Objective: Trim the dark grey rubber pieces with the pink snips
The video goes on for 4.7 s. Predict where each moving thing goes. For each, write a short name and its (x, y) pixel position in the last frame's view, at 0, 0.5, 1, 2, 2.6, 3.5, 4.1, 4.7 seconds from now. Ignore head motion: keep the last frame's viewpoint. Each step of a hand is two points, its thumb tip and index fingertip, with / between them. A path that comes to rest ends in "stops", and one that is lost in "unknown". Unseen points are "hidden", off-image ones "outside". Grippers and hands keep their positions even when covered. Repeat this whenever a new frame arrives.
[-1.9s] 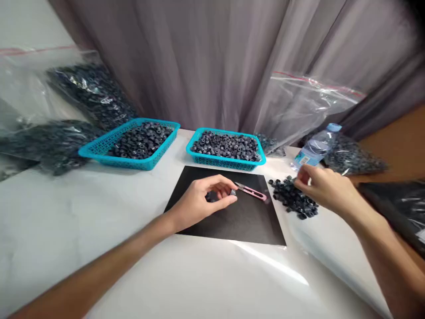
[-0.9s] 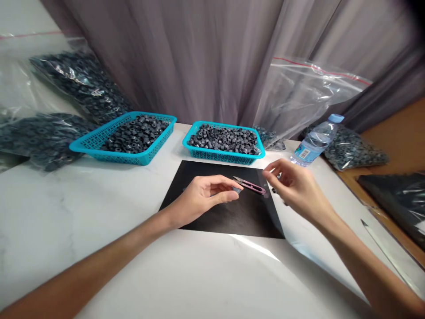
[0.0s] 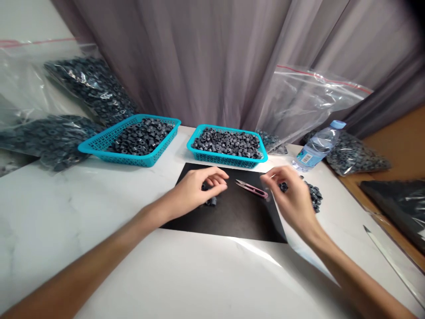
dark grey rubber piece: hidden hidden hidden hidden hidden hidden (208, 193) (217, 183)
left hand: (230, 187)/(230, 181) (216, 194)/(213, 191) (226, 172)/(228, 177) (245, 193)/(253, 191) (244, 192)/(254, 192) (243, 194)/(245, 205) (210, 190)/(209, 188) (219, 183)/(219, 183)
right hand: (265, 175)/(266, 181) (293, 176)/(297, 180) (280, 169)/(289, 161) (251, 194)/(251, 183) (249, 197)/(246, 192) (248, 194)/(245, 199) (250, 189)/(246, 197) (249, 184)/(246, 192)

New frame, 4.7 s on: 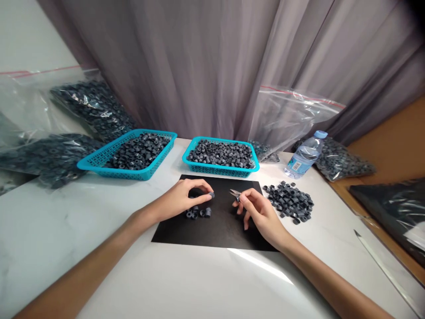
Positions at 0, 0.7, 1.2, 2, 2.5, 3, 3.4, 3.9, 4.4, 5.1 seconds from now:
dark grey rubber piece: (212, 195) (211, 188) (218, 192) (220, 190) (227, 191) (232, 192) (225, 189) (227, 189) (230, 193) (219, 188)
left hand: (214, 195)/(215, 195) (212, 188)/(218, 189) (220, 194)/(223, 190) (219, 187)/(220, 186) (221, 186)/(228, 187) (227, 192)/(232, 188) (224, 186)/(230, 184) (227, 193)/(231, 185) (228, 192)/(230, 191) (220, 186)/(216, 184)
right hand: (242, 195)/(240, 203) (291, 79)/(298, 92) (252, 142)/(252, 147) (229, 191)/(227, 191) (232, 196)/(230, 190) (240, 198)/(239, 193) (241, 196)/(242, 193) (243, 196)/(242, 190) (232, 201)/(233, 194) (230, 199)/(229, 197)

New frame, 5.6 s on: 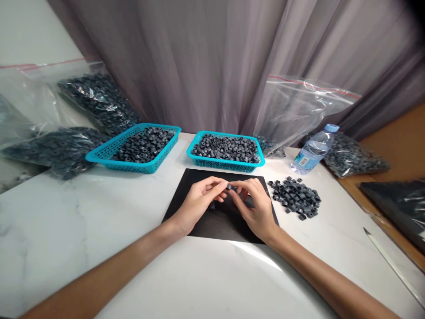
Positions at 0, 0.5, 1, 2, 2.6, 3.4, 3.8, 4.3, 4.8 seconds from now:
dark grey rubber piece: (229, 187) (231, 186) (230, 187) (232, 185) (230, 185) (190, 235) (208, 216) (226, 196) hidden
left hand: (229, 182)/(232, 186) (227, 181)/(231, 187) (228, 185)/(231, 182) (231, 189)/(234, 186) (231, 189)/(233, 183) (233, 194)/(233, 190) (221, 185)/(223, 182) (217, 178)/(225, 190) (226, 180)/(244, 196)
right hand: (233, 193)/(229, 186) (236, 189)/(232, 185) (235, 190)/(233, 192) (238, 193)/(234, 183) (238, 192)/(234, 185) (235, 194)/(231, 184) (202, 253)/(186, 239) (228, 199)/(223, 195) (223, 204)/(215, 194)

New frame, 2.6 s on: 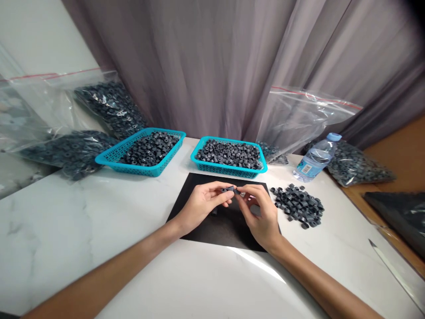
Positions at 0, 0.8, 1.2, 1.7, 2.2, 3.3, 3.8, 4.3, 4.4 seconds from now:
dark grey rubber piece: (234, 190) (193, 238) (211, 220) (230, 201) hidden hidden hidden hidden hidden
dark grey rubber piece: hidden hidden hidden hidden hidden (216, 198) (221, 199) (228, 197) (227, 196)
left hand: (235, 194)/(237, 188) (237, 199)/(236, 195) (224, 190)/(226, 187) (221, 183)/(229, 194) (230, 185)/(247, 201) (222, 202)/(222, 198) (223, 198)/(226, 196) (227, 197)/(229, 194) (228, 197)/(229, 194)
right hand: (241, 197)/(238, 190) (238, 199)/(235, 189) (205, 257)/(189, 243) (231, 204)/(227, 200) (227, 209)/(218, 199) (311, 83)/(313, 108) (284, 114)/(286, 118) (225, 203)/(223, 189) (229, 202)/(224, 189)

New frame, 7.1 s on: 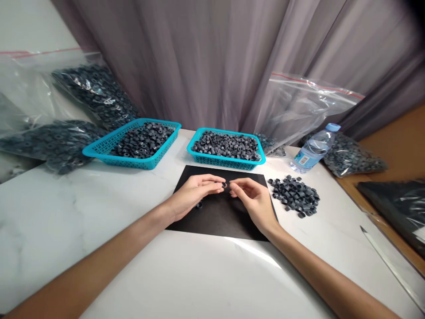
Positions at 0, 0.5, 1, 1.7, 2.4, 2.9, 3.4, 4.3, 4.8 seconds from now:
dark grey rubber piece: (225, 185) (227, 184) (227, 187) (227, 187) (223, 190) (222, 194) (220, 193) hidden hidden
left hand: (226, 186)/(228, 182) (220, 181)/(227, 181) (230, 191)/(233, 184) (227, 189)/(230, 184) (227, 185)/(234, 192) (224, 185)/(229, 183) (209, 197)/(205, 186) (212, 194)/(214, 191) (217, 186)/(222, 188)
right hand: (232, 185)/(230, 185) (233, 187)/(233, 181) (232, 190)/(227, 184) (232, 189)/(229, 185) (227, 195)/(222, 189) (226, 198)/(222, 195) (223, 196)/(219, 195) (302, 83)/(305, 96) (224, 187)/(217, 179)

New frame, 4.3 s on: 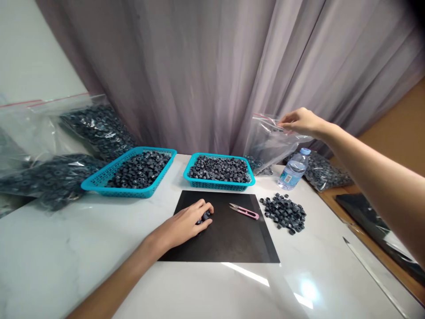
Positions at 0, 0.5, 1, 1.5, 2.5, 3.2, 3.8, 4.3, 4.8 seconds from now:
dark grey rubber piece: (208, 214) (215, 211) (224, 213) (224, 213) (224, 216) (227, 214) (227, 210) (229, 213) hidden
dark grey rubber piece: hidden hidden hidden hidden hidden hidden hidden (223, 220) (221, 212)
left hand: (212, 219)/(214, 216) (217, 211)/(222, 212) (223, 211)/(228, 207) (224, 216)/(228, 210) (226, 220)/(226, 220) (225, 217)/(229, 213) (224, 215)/(228, 210) (225, 222)/(227, 220) (223, 212)/(224, 207)
right hand: (279, 120)/(283, 128) (224, 212)/(217, 205) (226, 217)/(217, 212) (228, 216)/(223, 216) (227, 215)/(226, 218) (230, 213)/(230, 215) (233, 208)/(224, 208) (230, 215)/(228, 210) (228, 222)/(224, 222)

